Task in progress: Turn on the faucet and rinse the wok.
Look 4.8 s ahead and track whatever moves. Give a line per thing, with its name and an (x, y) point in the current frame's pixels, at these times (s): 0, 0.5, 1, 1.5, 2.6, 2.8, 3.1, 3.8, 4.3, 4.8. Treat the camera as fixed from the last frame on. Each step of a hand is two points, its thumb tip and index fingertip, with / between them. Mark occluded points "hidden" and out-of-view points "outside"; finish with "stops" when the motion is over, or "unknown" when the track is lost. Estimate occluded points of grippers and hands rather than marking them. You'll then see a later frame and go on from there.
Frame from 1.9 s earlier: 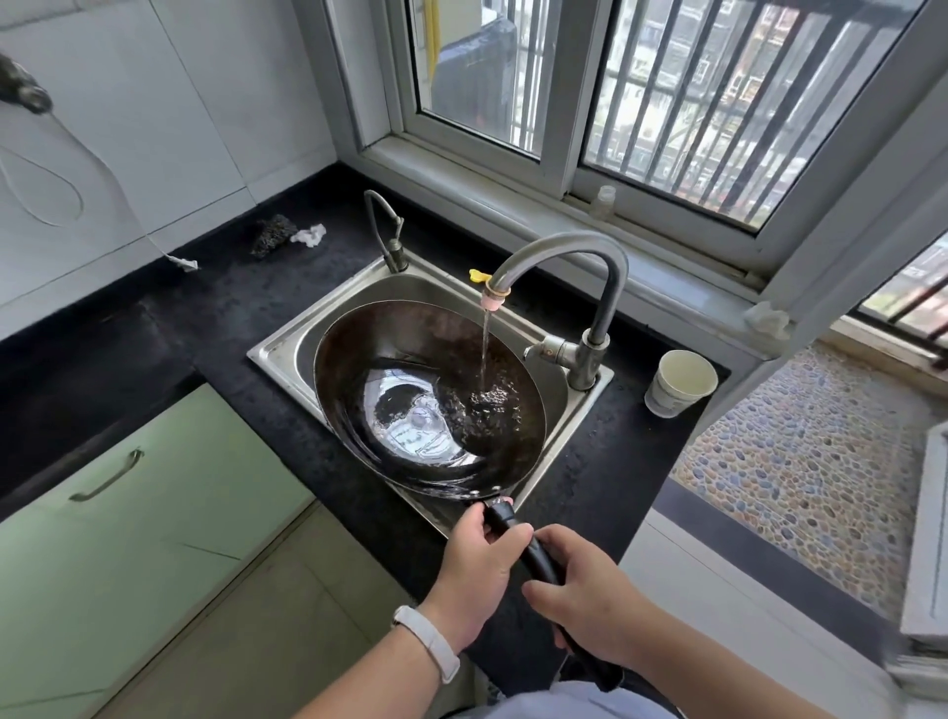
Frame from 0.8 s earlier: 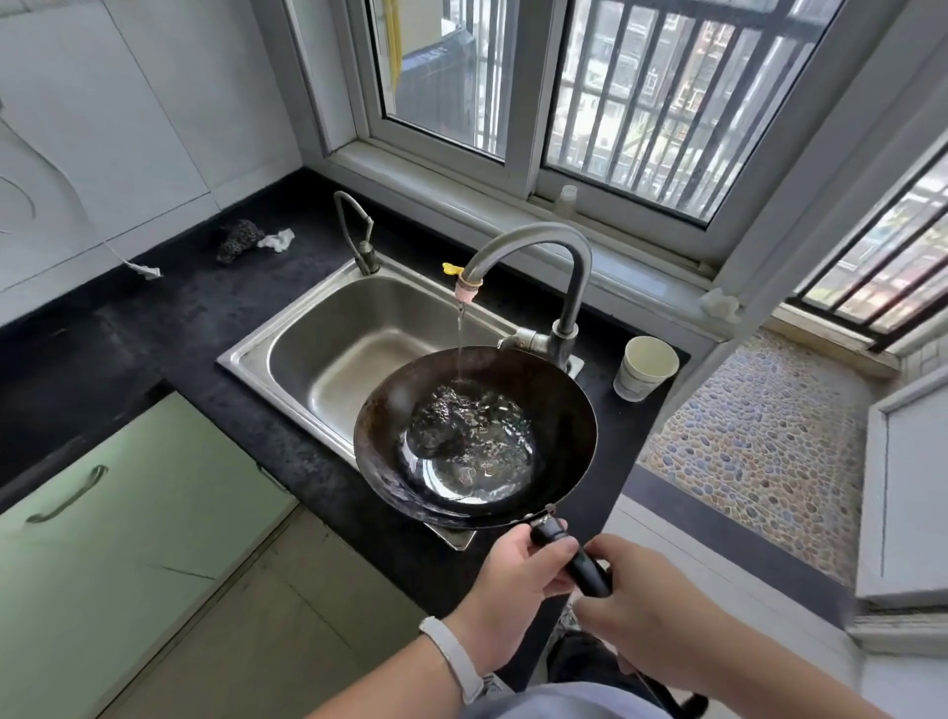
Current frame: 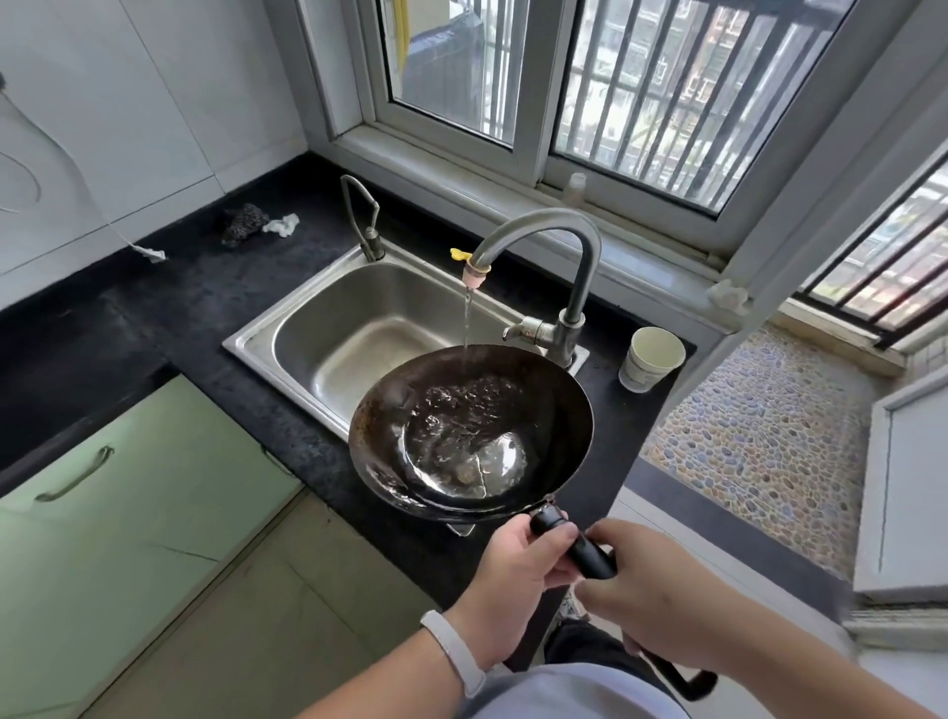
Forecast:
dark wok with black handle: (471, 433) (430, 404) (409, 367) (414, 356) (434, 342) (431, 346) (438, 343) (430, 328) (418, 338) (411, 357)
left hand: (577, 535)/(574, 533) (531, 488)/(528, 486) (510, 437)/(500, 446) (504, 415)/(498, 428) (494, 401)/(497, 400) (497, 394)/(495, 397) (495, 382)/(496, 386) (483, 370)/(482, 385) (476, 378)/(469, 394) (482, 407)/(470, 419)
right hand: (584, 582)/(586, 574) (545, 529)/(540, 522) (522, 472)/(505, 464) (516, 442)/(507, 440) (520, 431)/(513, 437) (512, 427)/(516, 435) (510, 415)/(514, 423) (494, 407)/(500, 408) (479, 422)/(482, 422) (484, 461)/(488, 463)

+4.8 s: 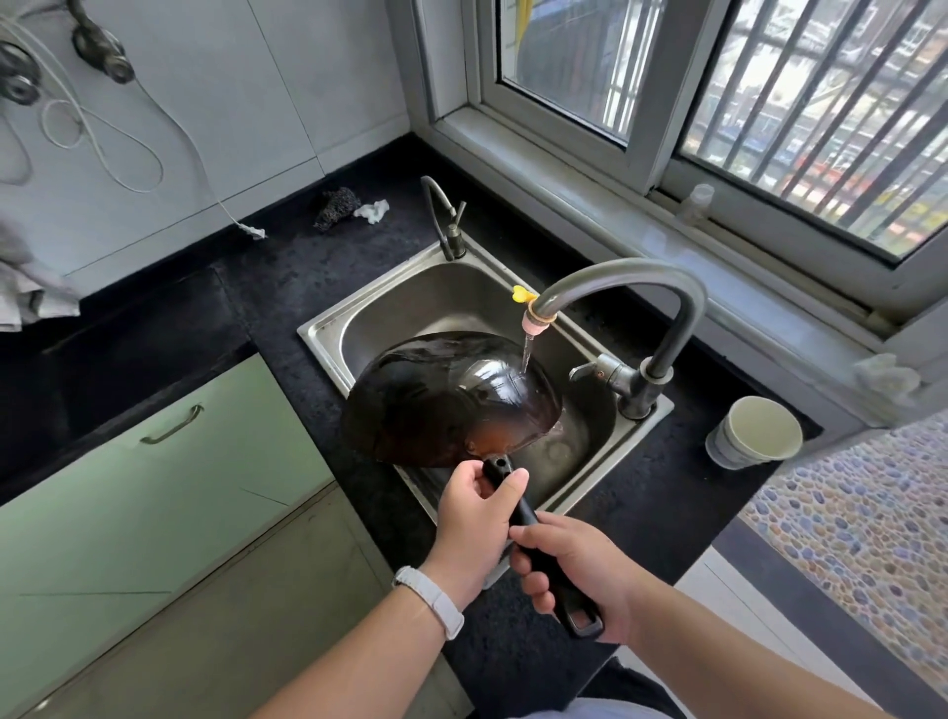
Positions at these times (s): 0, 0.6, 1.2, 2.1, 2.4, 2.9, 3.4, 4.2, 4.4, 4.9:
dark wok with black handle: (452, 400) (462, 431) (491, 421) (469, 419) (458, 415) (454, 415) (434, 408) (459, 407) (475, 397) (509, 385)
left hand: (521, 469)/(507, 476) (535, 509)/(519, 510) (564, 506)/(544, 506) (539, 494)/(524, 495) (527, 494)/(524, 496) (547, 512)/(534, 510) (536, 506)/(523, 506) (554, 505)/(546, 507) (567, 502)/(556, 504) (589, 502)/(575, 504)
right hand: (507, 541)/(511, 544) (512, 583)/(517, 587) (533, 575)/(539, 578) (517, 560)/(517, 560) (508, 558)/(508, 553) (521, 582)/(521, 576) (518, 579)/(524, 530) (540, 579)/(544, 543) (548, 575)/(551, 545) (566, 577)/(570, 543)

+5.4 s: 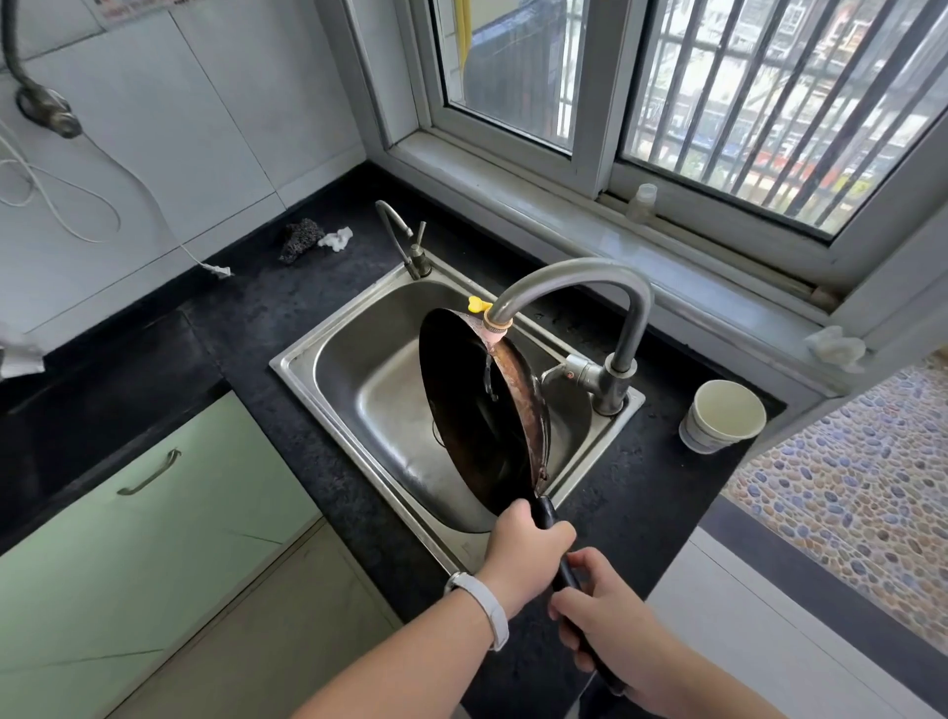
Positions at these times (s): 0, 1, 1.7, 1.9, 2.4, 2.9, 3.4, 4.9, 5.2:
dark wok with black handle: (484, 411) (461, 420) (478, 416) (480, 414) (472, 416) (476, 417) (484, 415) (468, 402) (458, 404)
left hand: (566, 529)/(551, 530) (550, 559)/(532, 564) (550, 572)/(534, 568) (548, 574)/(530, 568) (544, 576)/(527, 571) (544, 579)/(526, 570) (543, 579)/(526, 569) (523, 524)/(514, 525) (536, 515)/(517, 527)
right hand: (555, 609)/(550, 578) (543, 650)/(540, 620) (521, 648)/(528, 611) (518, 650)/(527, 615) (518, 653)/(525, 622) (516, 648)/(524, 622) (514, 649)/(523, 626) (504, 586)/(506, 577) (500, 592)/(505, 572)

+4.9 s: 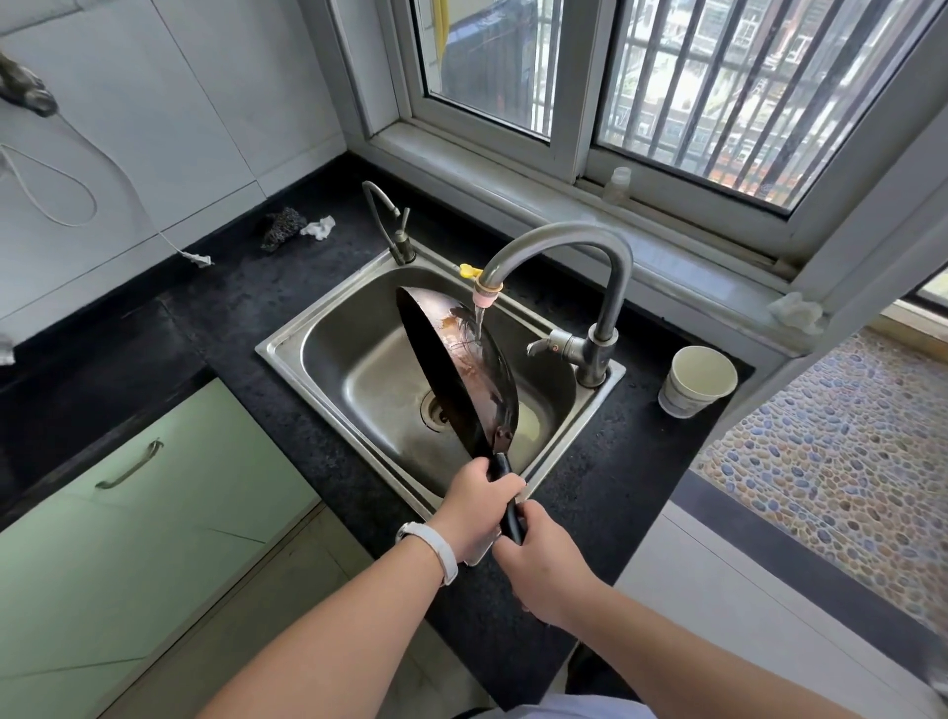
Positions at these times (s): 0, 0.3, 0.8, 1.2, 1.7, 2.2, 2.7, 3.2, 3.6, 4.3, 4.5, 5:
dark wok with black handle: (461, 369) (451, 372) (427, 398) (445, 401) (467, 413) (479, 416) (469, 414) (440, 412) (431, 413) (399, 370) (394, 357) (371, 359)
left hand: (517, 485)/(508, 486) (529, 474)/(511, 488) (522, 496)/(510, 499) (543, 502)/(531, 499) (559, 498)/(548, 491) (565, 499)/(554, 490) (554, 490)/(550, 488) (537, 485)/(528, 482) (529, 479)/(522, 484) (504, 457)/(495, 468) (501, 444)/(491, 456) (481, 452)/(479, 449)
right hand: (501, 540)/(503, 532) (498, 547)/(501, 528) (503, 557)/(510, 536) (526, 547)/(527, 529) (539, 539)/(540, 517) (550, 536)/(559, 501) (547, 530)/(554, 500) (532, 531)/(539, 521) (524, 532)/(527, 522) (495, 519)/(490, 501) (493, 509)/(486, 494) (489, 493)/(485, 489)

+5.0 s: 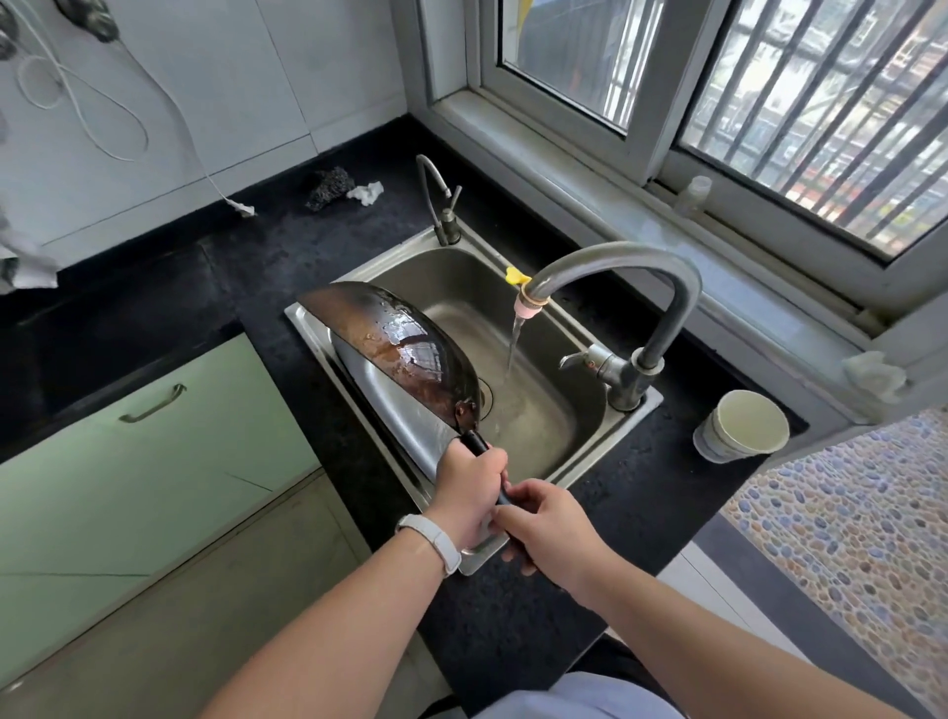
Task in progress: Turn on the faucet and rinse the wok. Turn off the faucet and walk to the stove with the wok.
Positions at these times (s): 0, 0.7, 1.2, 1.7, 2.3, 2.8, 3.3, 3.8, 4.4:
dark wok with black handle: (397, 350) (391, 337) (393, 330) (396, 323) (386, 334) (372, 348) (360, 354) (215, 403) outside
left hand: (496, 465)/(494, 462) (473, 460)/(469, 453) (473, 450)/(469, 445) (473, 448)/(469, 443) (473, 460)/(473, 456) (471, 478)/(472, 473) (487, 474)/(483, 471) (420, 496)/(412, 498) (109, 690)/(107, 710)
right hand: (497, 514)/(494, 508) (539, 386)/(544, 353) (570, 390)/(563, 373) (560, 410)/(557, 377) (462, 534)/(469, 517) (459, 548)/(463, 555) (473, 537)/(480, 557) (429, 576)/(450, 591) outside

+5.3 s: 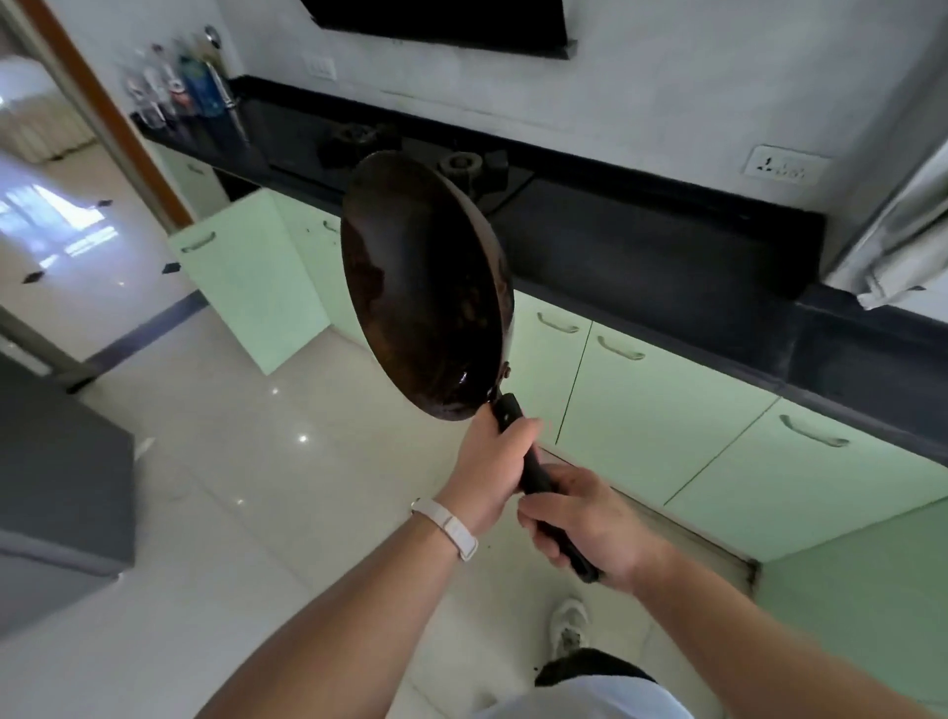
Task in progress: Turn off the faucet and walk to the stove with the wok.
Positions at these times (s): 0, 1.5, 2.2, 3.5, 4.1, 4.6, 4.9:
dark wok with black handle: (427, 286) (195, 162) (118, 136) outside (4, 88) (118, 70) (165, 68)
left hand: (535, 428)/(521, 430) (294, 223)/(286, 234) (205, 189)/(198, 197) (63, 144)/(59, 149) (55, 134)/(45, 134) (136, 116)/(132, 117) (169, 113)/(170, 119)
right hand: (518, 514)/(520, 515) (293, 256)/(297, 257) (195, 212)/(195, 214) (52, 157)/(50, 160) (36, 146)/(35, 148) (113, 123)/(108, 122) (142, 116)/(137, 116)

